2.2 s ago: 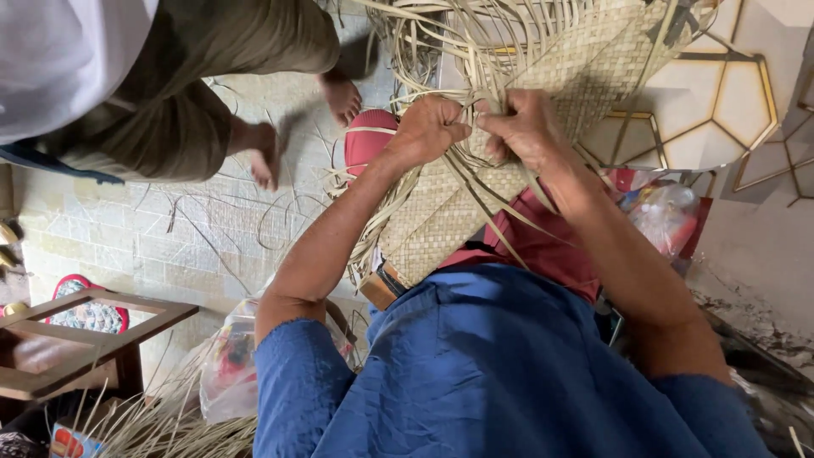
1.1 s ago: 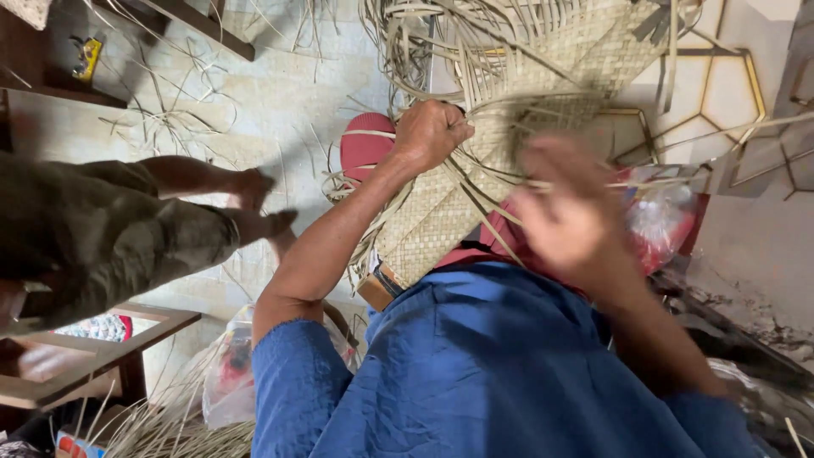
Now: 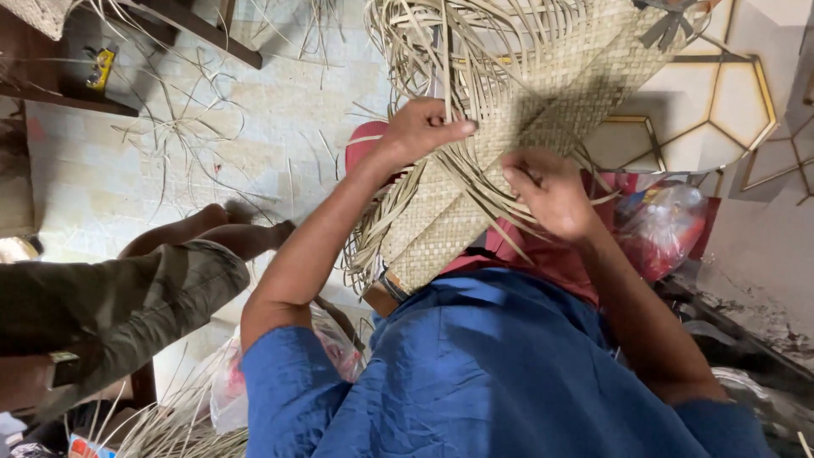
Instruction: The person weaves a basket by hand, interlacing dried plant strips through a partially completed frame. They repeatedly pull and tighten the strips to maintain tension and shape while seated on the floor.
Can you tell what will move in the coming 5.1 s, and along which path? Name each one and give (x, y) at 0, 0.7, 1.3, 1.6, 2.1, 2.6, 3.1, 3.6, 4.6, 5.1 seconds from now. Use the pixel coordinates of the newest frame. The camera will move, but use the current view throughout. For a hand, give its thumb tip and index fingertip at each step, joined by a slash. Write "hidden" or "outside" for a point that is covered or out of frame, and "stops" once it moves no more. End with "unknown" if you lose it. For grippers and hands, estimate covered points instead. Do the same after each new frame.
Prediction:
left hand: (471, 124)/(452, 132) (470, 148)/(443, 136) (461, 109)/(432, 122) (470, 121)/(475, 115) (290, 117)/(219, 122) (455, 132)/(430, 133) (441, 143)/(431, 143) (435, 144)/(440, 147) (454, 142)/(446, 142) (452, 140)/(445, 141)
right hand: (507, 171)/(505, 173) (482, 136)/(469, 125) (471, 130)/(473, 130) (468, 130)/(470, 131) (470, 120)/(462, 109) (492, 110)/(487, 107) (477, 120)/(469, 115) (454, 103)/(459, 110) (459, 163)/(463, 178) (469, 149)/(457, 143)

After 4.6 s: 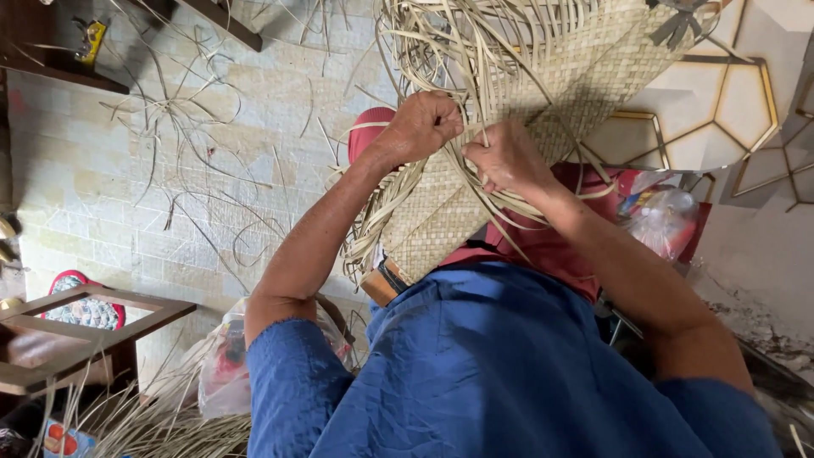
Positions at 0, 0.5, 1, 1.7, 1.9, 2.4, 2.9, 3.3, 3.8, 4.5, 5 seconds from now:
left hand: (463, 132)/(455, 132) (461, 131)/(454, 132) (461, 128)/(444, 136) (465, 126)/(450, 133) (465, 127)/(450, 132) (472, 130)/(446, 132) (472, 122)/(449, 130) (476, 124)/(456, 130) (476, 125)/(456, 128) (478, 121)/(452, 125) (487, 115)/(460, 128)
right hand: (469, 153)/(471, 168) (481, 138)/(469, 132) (476, 109)/(474, 111) (481, 143)/(497, 150) (478, 147)/(485, 156) (501, 88)/(482, 82) (483, 136)/(487, 139) (485, 127)/(493, 148) (489, 142)/(496, 142) (493, 107)/(492, 110) (487, 139)/(492, 140)

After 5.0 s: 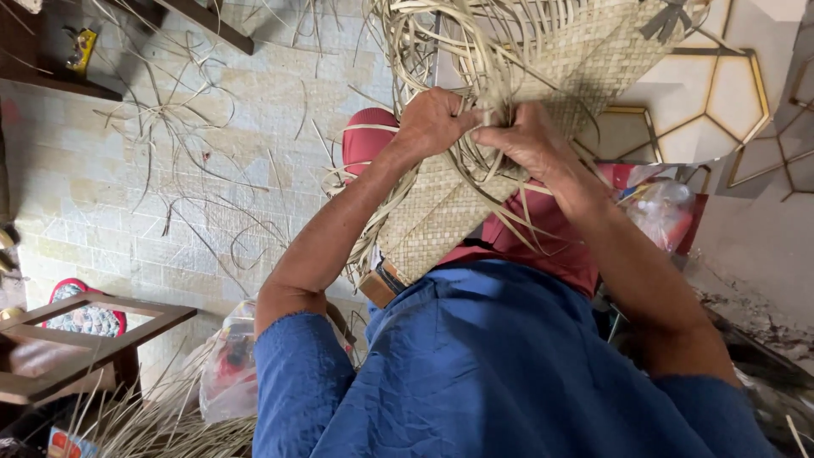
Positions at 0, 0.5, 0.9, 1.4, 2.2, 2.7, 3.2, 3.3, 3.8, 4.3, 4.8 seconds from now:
left hand: (478, 114)/(451, 129) (480, 127)/(468, 134) (479, 124)/(464, 131) (446, 24)/(449, 53) (462, 115)/(435, 131) (407, 103)/(401, 88) (494, 109)/(496, 88) (480, 108)/(483, 86) (237, 87)/(175, 93) (459, 122)/(441, 117) (438, 124)/(446, 133)
right hand: (478, 139)/(483, 140) (726, 78)/(737, 87) (497, 186)/(518, 152) (514, 222)/(514, 222) (486, 120)/(476, 126) (482, 121)/(484, 111) (494, 117)/(491, 110) (488, 120)/(489, 119) (494, 104)/(491, 117) (503, 111)/(485, 90) (441, 88)/(443, 83)

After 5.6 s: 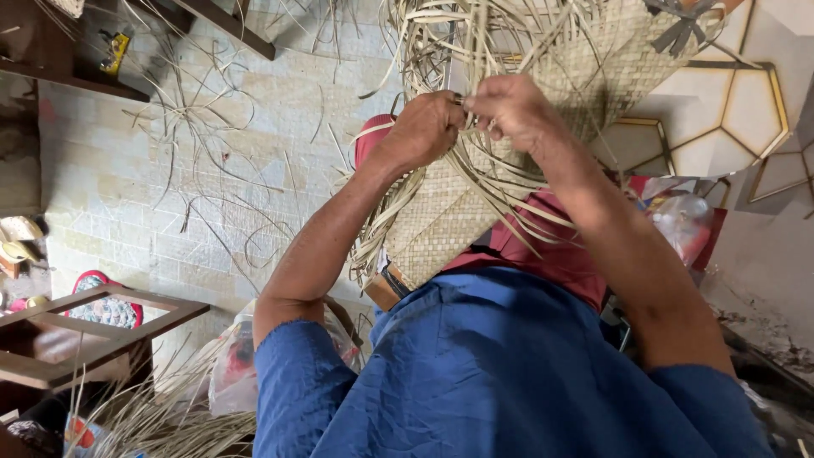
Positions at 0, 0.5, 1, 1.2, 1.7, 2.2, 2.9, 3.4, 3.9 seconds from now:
left hand: (447, 126)/(459, 141) (466, 134)/(461, 137) (468, 136)/(460, 135) (466, 136)/(458, 134) (471, 128)/(457, 140) (477, 131)/(459, 137) (480, 130)/(453, 132) stops
right hand: (469, 104)/(472, 110) (479, 132)/(479, 135) (490, 125)/(479, 121) (501, 89)/(484, 82) (481, 146)/(488, 147) (489, 153)/(492, 158) (493, 108)/(496, 104) (491, 126)/(499, 138) (501, 140)/(503, 149)

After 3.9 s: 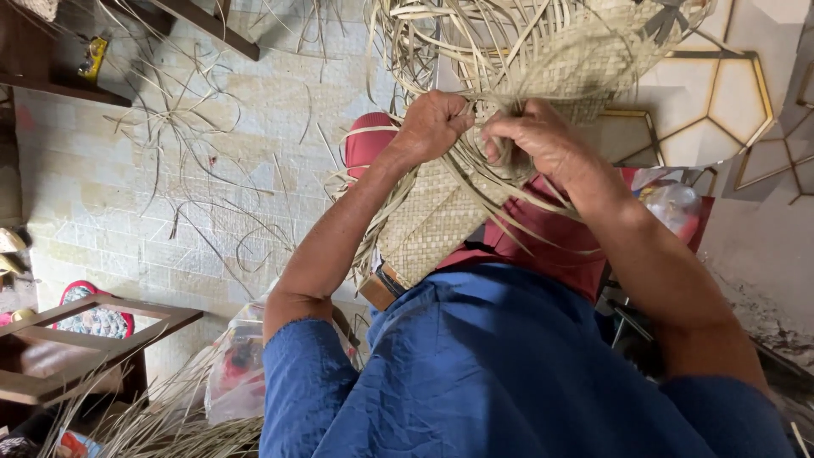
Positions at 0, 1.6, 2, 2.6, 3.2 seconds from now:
left hand: (472, 122)/(454, 128) (481, 113)/(469, 129) (482, 115)/(462, 129) (462, 33)/(458, 44) (486, 112)/(456, 128)
right hand: (489, 133)/(491, 142) (608, 87)/(618, 89) unknown

